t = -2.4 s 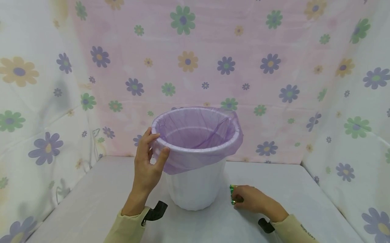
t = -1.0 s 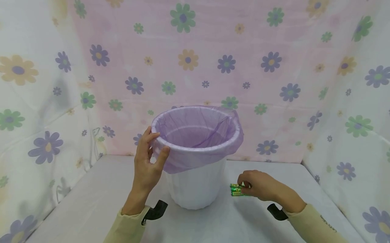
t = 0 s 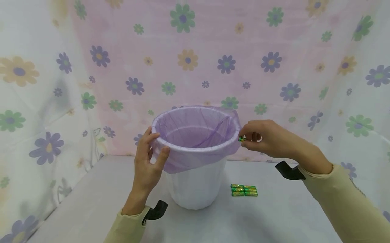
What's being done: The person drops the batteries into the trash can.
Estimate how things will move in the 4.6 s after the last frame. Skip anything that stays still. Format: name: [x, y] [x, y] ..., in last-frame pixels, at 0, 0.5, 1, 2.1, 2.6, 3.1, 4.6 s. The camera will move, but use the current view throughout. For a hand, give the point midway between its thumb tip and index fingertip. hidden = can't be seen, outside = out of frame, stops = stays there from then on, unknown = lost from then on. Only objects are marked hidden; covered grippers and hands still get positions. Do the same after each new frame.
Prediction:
green and gold battery: [243, 139] [220, 125] [206, 128] hidden hidden hidden hidden
right hand: [238, 143] [216, 129] [202, 132] [197, 133] [205, 130] [228, 130] [234, 184]

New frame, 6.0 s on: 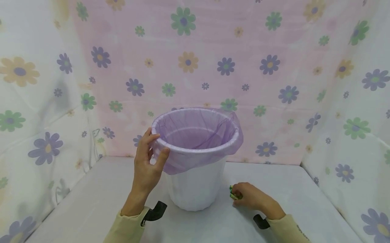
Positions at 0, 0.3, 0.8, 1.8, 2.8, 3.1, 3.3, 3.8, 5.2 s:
green and gold battery: [235, 196] [232, 199] [232, 197] [242, 180] [230, 136] [218, 129] [210, 126] [199, 131] hidden
right hand: [230, 201] [227, 202] [227, 200] [236, 182] [226, 140] [214, 131] [208, 129] [195, 133] [198, 131]

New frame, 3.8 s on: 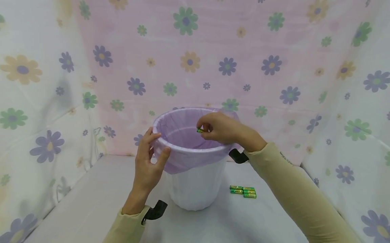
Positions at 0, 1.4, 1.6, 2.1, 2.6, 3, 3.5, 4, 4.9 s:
right hand: [196, 132] [199, 131] [208, 128] [232, 131] [245, 148] [242, 161] [238, 178] [238, 190] [242, 198]

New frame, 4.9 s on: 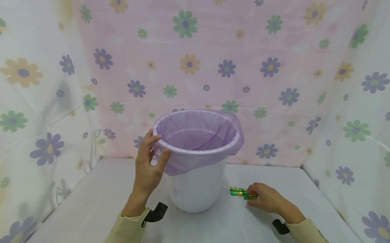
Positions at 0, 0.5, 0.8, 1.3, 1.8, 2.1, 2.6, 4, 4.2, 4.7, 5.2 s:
green and gold battery: [250, 198] [250, 199] [246, 199] [245, 201] [245, 194] [245, 186] [245, 163] [206, 132] [202, 132] [198, 133] hidden
right hand: [243, 200] [243, 201] [241, 202] [240, 202] [241, 196] [242, 189] [242, 166] [205, 135] [201, 134] [196, 135] [197, 134]

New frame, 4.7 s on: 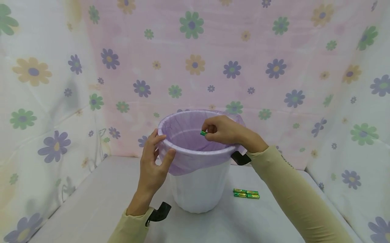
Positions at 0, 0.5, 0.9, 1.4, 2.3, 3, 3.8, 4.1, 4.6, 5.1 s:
right hand: [201, 135] [202, 134] [212, 131] [235, 133] [244, 167] [242, 192] [245, 198] [246, 199] [245, 205] [244, 203]

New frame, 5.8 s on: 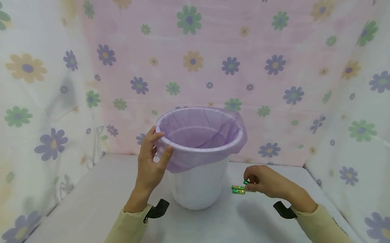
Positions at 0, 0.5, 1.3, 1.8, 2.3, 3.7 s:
green and gold battery: [247, 182] [244, 151] [219, 130] [208, 131] [204, 135] hidden
right hand: [242, 185] [240, 157] [215, 135] [204, 135] [200, 138] [214, 130]

